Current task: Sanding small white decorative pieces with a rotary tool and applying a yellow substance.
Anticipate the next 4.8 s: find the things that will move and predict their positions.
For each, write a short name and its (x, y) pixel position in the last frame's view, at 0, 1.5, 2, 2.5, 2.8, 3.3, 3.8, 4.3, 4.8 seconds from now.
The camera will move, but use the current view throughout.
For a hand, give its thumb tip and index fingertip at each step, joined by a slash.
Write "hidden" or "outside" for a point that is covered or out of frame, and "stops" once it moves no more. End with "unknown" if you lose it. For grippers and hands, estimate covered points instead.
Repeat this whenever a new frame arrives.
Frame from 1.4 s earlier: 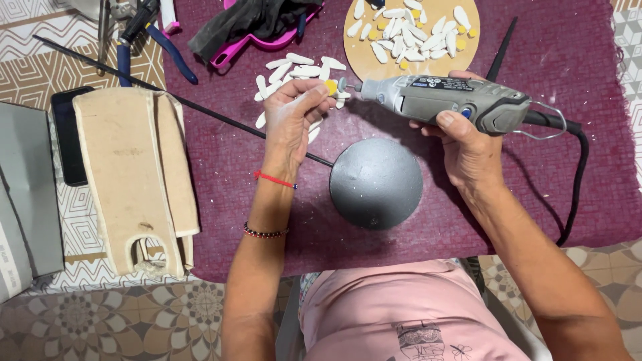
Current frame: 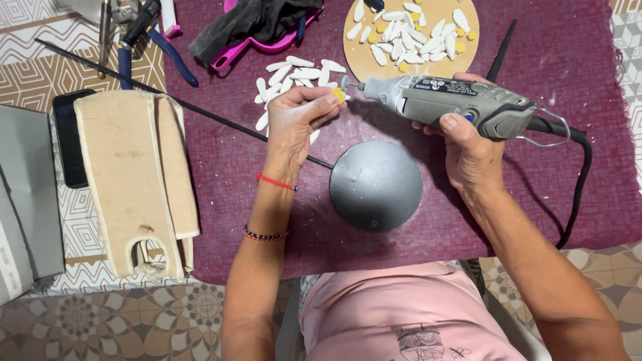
gray rotary tool: (451, 102) (449, 102) (449, 102) (450, 103) (464, 94) (452, 101) stops
left hand: (338, 99)/(331, 89) (337, 98)/(331, 88) (339, 100)/(333, 91) (332, 94)/(326, 83) (333, 96)/(330, 82) (337, 100)/(319, 88) stops
right hand: (446, 116)/(461, 74) (444, 117)/(457, 78) (444, 113)/(455, 74) (447, 115)/(458, 76) (463, 103)/(472, 70) (450, 113)/(461, 73) stops

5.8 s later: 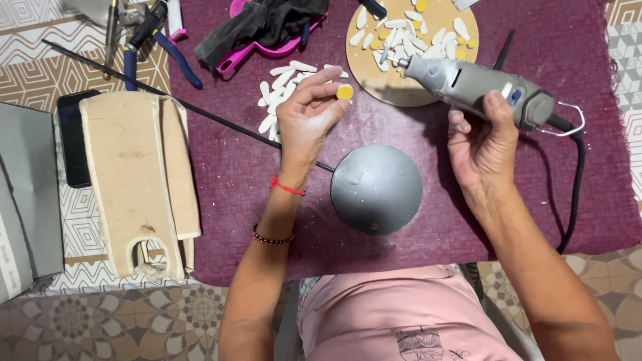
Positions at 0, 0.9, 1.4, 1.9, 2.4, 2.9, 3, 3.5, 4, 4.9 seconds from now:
gray rotary tool: (481, 91) (451, 116) (451, 115) (443, 117) (469, 107) (462, 112) (461, 113) (458, 115) (453, 117) (453, 116)
left hand: (347, 101)/(342, 88) (342, 100)/(315, 81) (341, 98)/(317, 80) (339, 102)/(319, 81) (344, 95)/(334, 84) (342, 95)/(341, 90) (343, 95)/(341, 89) (344, 94)/(336, 98) stops
right hand: (487, 93)/(490, 85) (442, 133)/(463, 85) (443, 131)/(468, 86) (434, 137)/(461, 91) (462, 121)/(477, 83) (454, 129)/(472, 87) (450, 132)/(468, 88) (448, 136)/(470, 90) (443, 140)/(463, 92) (438, 133)/(467, 86)

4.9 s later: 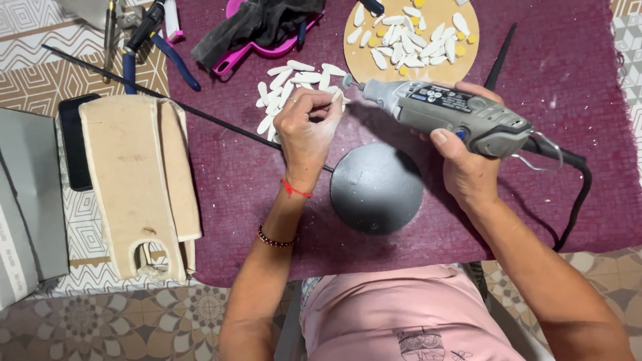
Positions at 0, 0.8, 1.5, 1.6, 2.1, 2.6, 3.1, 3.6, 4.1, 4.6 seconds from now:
gray rotary tool: (449, 113) (445, 112) (452, 106) (455, 103) (445, 112) (448, 108) (470, 97) (462, 104) (452, 109) (449, 112)
left hand: (336, 97)/(332, 100) (335, 98)/(331, 100) (338, 93)/(331, 99) (337, 92)/(332, 98) (334, 96)/(330, 100) (334, 96)/(330, 100) (345, 96)/(337, 84) (340, 98)/(300, 68) stops
right hand: (434, 131)/(464, 82) (433, 130)/(453, 81) (443, 120)/(461, 75) (449, 117)/(465, 76) (434, 127)/(454, 81) (437, 125)/(457, 78) (465, 102)/(470, 81) (453, 115)/(470, 79) (440, 125)/(464, 77) (436, 126)/(459, 80)

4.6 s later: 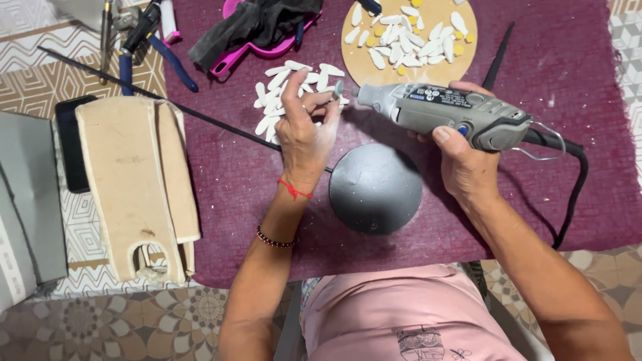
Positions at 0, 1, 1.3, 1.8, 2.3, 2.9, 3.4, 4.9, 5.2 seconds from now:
gray rotary tool: (446, 112) (465, 97) (459, 101) (445, 113) (441, 116) (429, 122) (469, 98) (565, 79) (569, 84)
left hand: (330, 100)/(302, 71) (336, 93)/(328, 88) (337, 94)/(333, 77) (335, 102)/(295, 67) (322, 105)/(293, 67) (327, 104)/(300, 69) (321, 92)/(311, 73) (349, 105)/(330, 86) (348, 107)/(342, 90)
right hand: (434, 127)/(456, 79) (458, 104)/(471, 78) (454, 107)/(466, 77) (435, 134)/(456, 89) (424, 139)/(456, 91) (415, 148)/(443, 101) (481, 110)/(464, 91) (631, 88)/(587, 81) (639, 93)/(581, 82)

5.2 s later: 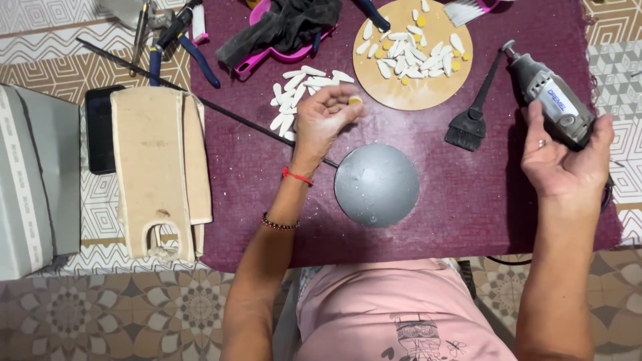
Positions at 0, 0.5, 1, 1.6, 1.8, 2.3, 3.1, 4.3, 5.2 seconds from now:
small yellow disc: (354, 101) (355, 109) (356, 115) stops
dark gray cloth: (283, 27) (283, 27) outside (356, 5) (286, 48) (297, 45) (339, 46) (324, 23) outside
left hand: (361, 107)/(357, 92) (356, 125)/(364, 118) (283, 1)/outside (302, 37)/outside outside outside (235, 2)/outside (321, 97)/(322, 64) (222, 9)/outside
right hand: (612, 111)/(565, 100) (587, 130)/(536, 111) (383, 38)/(369, 44) outside (279, 58)/outside (284, 98)/(296, 30) outside (349, 57)/(327, 50) (343, 47)/(287, 38)

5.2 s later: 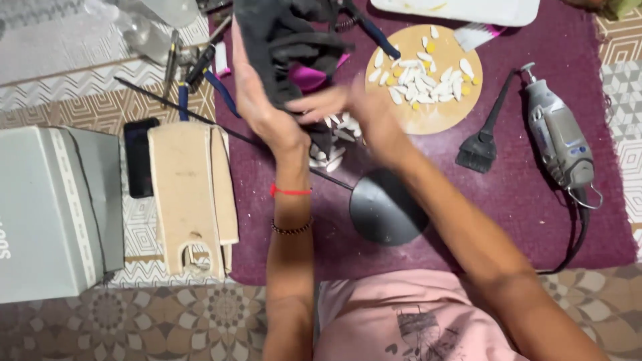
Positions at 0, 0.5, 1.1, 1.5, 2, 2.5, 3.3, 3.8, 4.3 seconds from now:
dark gray cloth: (286, 50) (298, 58) (335, 67) (324, 70) (337, 90) (349, 69) (333, 92) (310, 68) (338, 120)
left hand: (246, 74)/(236, 33) (302, 54)/(269, 22) (295, 76)/(277, 30) (269, 65)/(271, 58) (317, 61)/(242, 41) (314, 102)/(324, 63) (286, 52)/(284, 68) (307, 61)/(308, 68) unknown
right hand: (351, 109)/(302, 89) (319, 105)/(285, 70) (354, 46)/(354, 37) (316, 82)/(312, 60) (355, 39)/(320, 51) (363, 1)/(357, 7) (310, 59)/(331, 56) (322, 68)/(331, 88) (339, 82)/(350, 96)

